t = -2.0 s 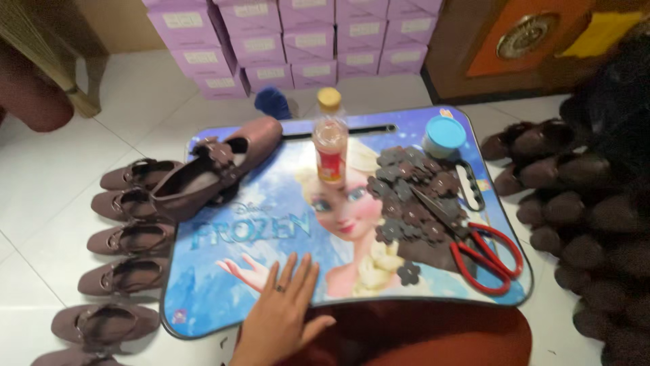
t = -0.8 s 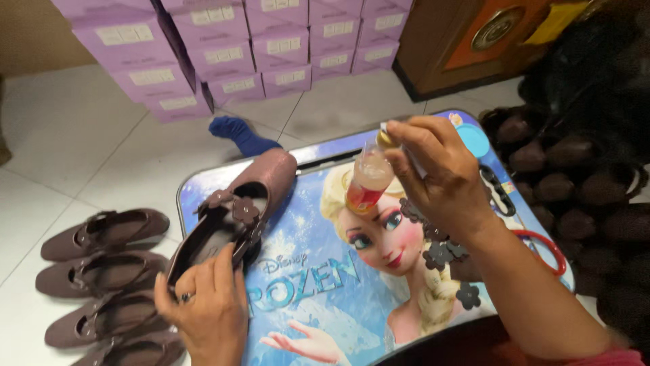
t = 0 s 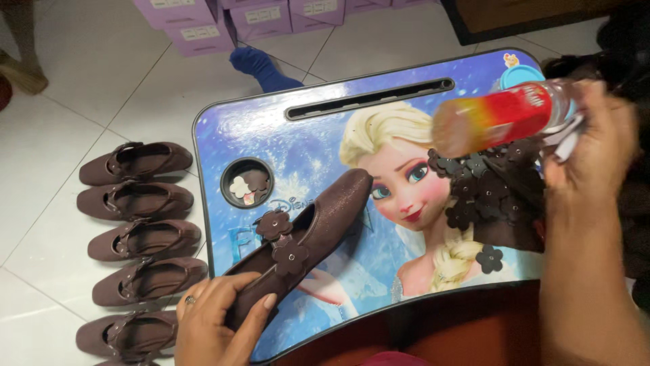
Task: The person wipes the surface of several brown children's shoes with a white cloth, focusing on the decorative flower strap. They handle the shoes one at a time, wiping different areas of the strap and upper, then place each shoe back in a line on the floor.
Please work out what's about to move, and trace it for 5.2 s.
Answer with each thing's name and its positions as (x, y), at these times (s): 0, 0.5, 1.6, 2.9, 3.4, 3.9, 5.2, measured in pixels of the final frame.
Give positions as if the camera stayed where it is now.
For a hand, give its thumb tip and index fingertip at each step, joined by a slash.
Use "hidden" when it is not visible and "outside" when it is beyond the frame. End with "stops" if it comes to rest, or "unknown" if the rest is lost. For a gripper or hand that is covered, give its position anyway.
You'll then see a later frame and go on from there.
brown shoe with flower strap: (297, 249) (315, 250) (356, 265) (359, 264) (356, 265) (351, 268) (319, 266)
plastic bottle with gold cap and red label: (508, 117) (431, 125) (436, 128) stops
small white cloth: (565, 138) (491, 105) (389, 287) (353, 291) (389, 298) (361, 307) (377, 273)
left hand: (270, 299)/(257, 281) (305, 269)/(286, 269) (344, 299)/(349, 297) (346, 305)/(354, 295) (341, 300)/(347, 296) (337, 285)/(348, 286) (328, 286)/(296, 259)
right hand: (601, 79)/(593, 86) (461, 106)/(479, 82) (388, 275)/(380, 269) (363, 295)/(362, 281) (394, 297)/(388, 287) (374, 335)/(365, 310) (355, 273)/(357, 265)

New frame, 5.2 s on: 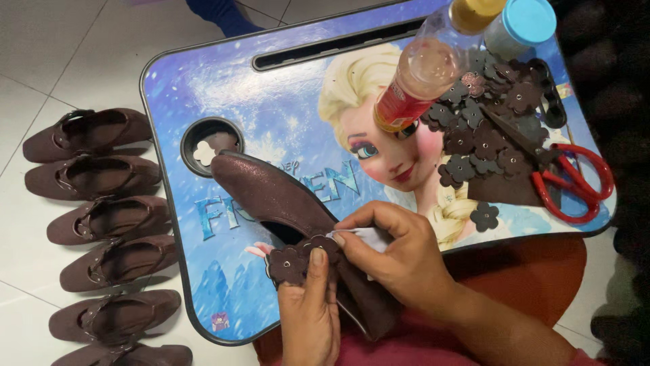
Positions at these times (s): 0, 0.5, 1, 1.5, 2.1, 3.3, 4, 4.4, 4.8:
brown shoe with flower strap: (303, 236) (303, 231) (310, 234) (312, 226) (347, 251) (352, 249) (323, 263) (320, 256) (315, 278)
small white cloth: (366, 239) (368, 276) (375, 236) (353, 220) (396, 253) (410, 241) (391, 259) (377, 264) (390, 237)
left hand: (315, 256)/(281, 230) (321, 253)/(293, 224) (320, 256)/(318, 237) (325, 251)/(335, 237) (350, 321)/(328, 298) (351, 310)/(345, 290) (310, 330)/(323, 276) (347, 275)/(329, 252) (314, 296)/(318, 273)
right hand: (343, 241)/(345, 233) (349, 271)/(354, 262) (362, 231)/(365, 222) (335, 229)/(340, 221) (390, 258)/(384, 249) (403, 242)/(401, 233) (384, 262)/(388, 250) (364, 279)/(367, 253) (380, 242)/(376, 226)

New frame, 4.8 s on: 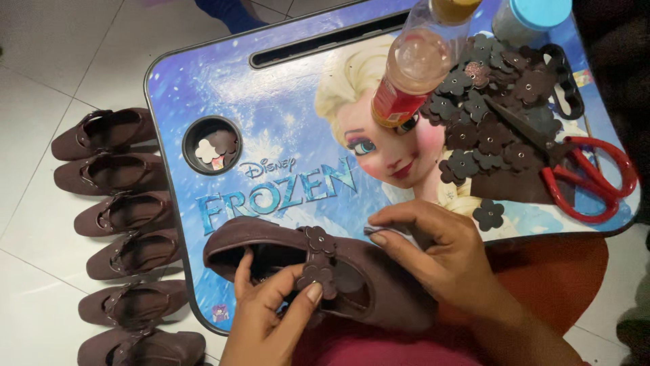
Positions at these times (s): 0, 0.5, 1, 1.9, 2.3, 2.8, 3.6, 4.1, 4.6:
brown shoe with flower strap: (317, 272) (310, 288) (309, 294) (312, 289) (313, 286) (314, 283) (298, 264) (302, 261) (307, 260)
small white cloth: (391, 234) (337, 253) (329, 274) (321, 309) (319, 304) (333, 298) (333, 278) (333, 264) (323, 273)
left hand: (315, 290)/(320, 268) (315, 331)/(317, 298) (314, 315)/(312, 287) (329, 318)/(331, 294) (328, 315)/(330, 290) (327, 311)/(330, 289) (308, 278)/(281, 242) (308, 283)/(267, 245) (312, 278)/(268, 241)
right hand: (381, 238)/(376, 222) (343, 261)/(339, 245) (345, 280)/(335, 266) (342, 318)/(328, 303) (334, 308)/(326, 297) (350, 307)/(341, 291) (349, 285)/(343, 270) (322, 264)/(320, 250) (337, 289)/(330, 273)

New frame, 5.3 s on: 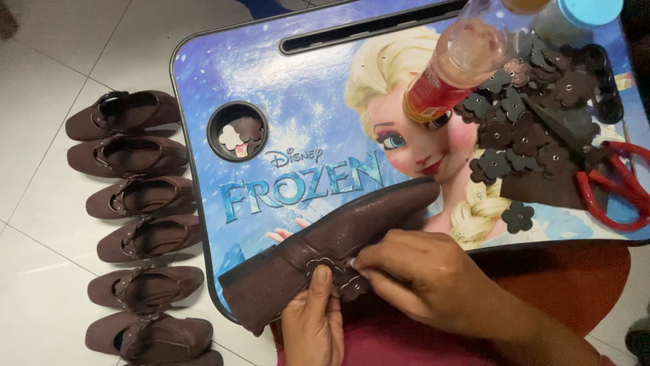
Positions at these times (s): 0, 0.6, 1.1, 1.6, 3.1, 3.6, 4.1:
brown shoe with flower strap: (325, 252) (319, 247) (342, 215) (333, 220) (369, 223) (392, 225) (383, 228)
plastic bottle with gold cap and red label: (467, 53) (467, 53) (467, 53) (464, 56) (448, 42) stops
small white cloth: (352, 263) (388, 244) hidden hidden (554, 64) (423, 250) (419, 252)
left hand: (326, 269)/(287, 231) (312, 262)/(317, 239) (297, 245)/(291, 226) (307, 264)/(294, 240) (350, 258)/(339, 217) (401, 271)/(392, 242) (399, 277)/(380, 252)
right hand: (368, 279)/(362, 263) (394, 249)/(386, 238) (531, 23)/outside (494, 16)/outside (571, 30)/outside (428, 250)/(416, 233) (418, 250)/(409, 238)

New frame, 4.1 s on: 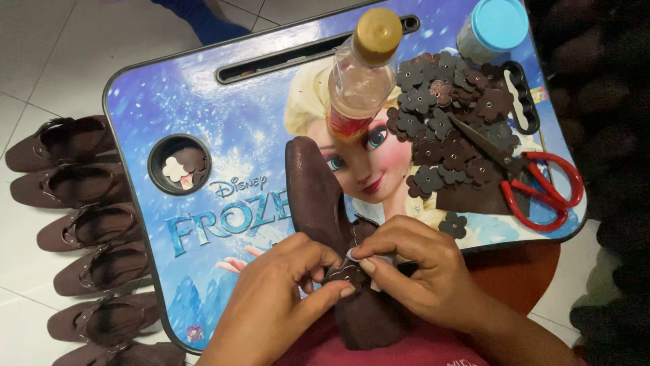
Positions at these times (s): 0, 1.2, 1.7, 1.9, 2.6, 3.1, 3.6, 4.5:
brown shoe with flower strap: (335, 244) (329, 246) (326, 246) (327, 246) (247, 275) (244, 279) (250, 278) (250, 274)
small white cloth: (370, 264) hidden (356, 291) (349, 291) (296, 320) (277, 285) (278, 289) (286, 287)
left hand: (350, 290)/(333, 267) (330, 291)/(323, 276) (334, 285)/(307, 269) (335, 289)/(320, 257) (262, 304)/(254, 299) (268, 299)/(265, 277) (276, 303)/(274, 286) (268, 292)/(268, 280)
right hand: (369, 262)/(359, 251) (366, 286)/(358, 274) (366, 293)/(357, 286) (360, 297)/(352, 289) (312, 329)/(297, 319) (281, 290)/(269, 277) (284, 287)/(269, 278) (296, 291)/(284, 279)

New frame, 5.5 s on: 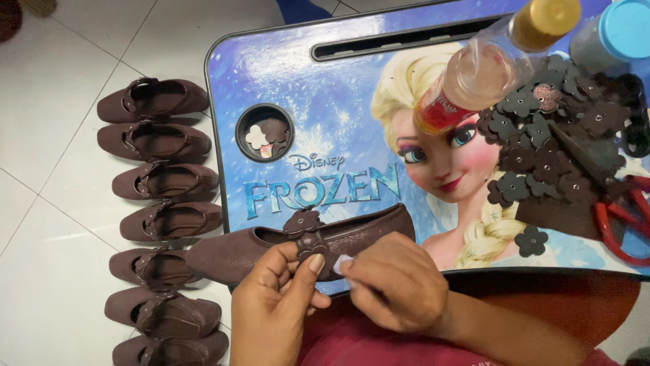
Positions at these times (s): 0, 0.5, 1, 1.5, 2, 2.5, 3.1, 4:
brown shoe with flower strap: (301, 247) (302, 245) (302, 244) (304, 248) (305, 252) (303, 249) (303, 243) (312, 230)
small white cloth: (343, 265) (346, 259) (345, 264) (366, 274) (339, 253) (354, 249) (346, 263) (429, 244)
left hand: (316, 261)/(317, 250) (317, 257)/(317, 251) (319, 253)/(322, 249) (329, 267)/(326, 253) (333, 274)/(331, 259) (332, 270)/(330, 260) (312, 248)/(322, 244) (275, 237)/(287, 241)
right hand: (352, 273)/(351, 262) (348, 272)/(342, 263) (341, 288)/(336, 275) (365, 267)/(359, 256) (349, 258)/(335, 247) (362, 250)/(349, 239) (355, 280)/(345, 274) (435, 236)/(426, 221)

